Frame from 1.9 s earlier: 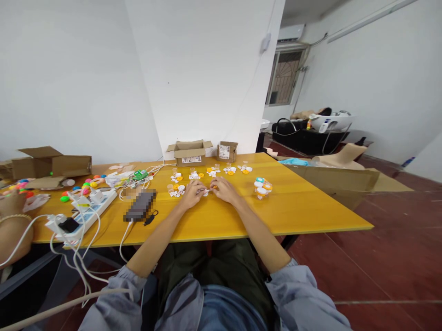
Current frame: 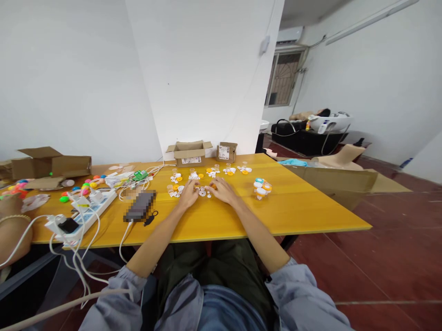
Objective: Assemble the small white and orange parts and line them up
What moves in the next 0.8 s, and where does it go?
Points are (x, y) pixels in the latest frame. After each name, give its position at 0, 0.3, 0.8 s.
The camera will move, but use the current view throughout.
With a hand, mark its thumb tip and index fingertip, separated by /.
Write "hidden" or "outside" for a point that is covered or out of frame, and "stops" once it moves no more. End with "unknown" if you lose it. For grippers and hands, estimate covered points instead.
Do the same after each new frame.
right hand: (205, 188)/(208, 189) (204, 191)/(208, 190) (205, 200)/(204, 189)

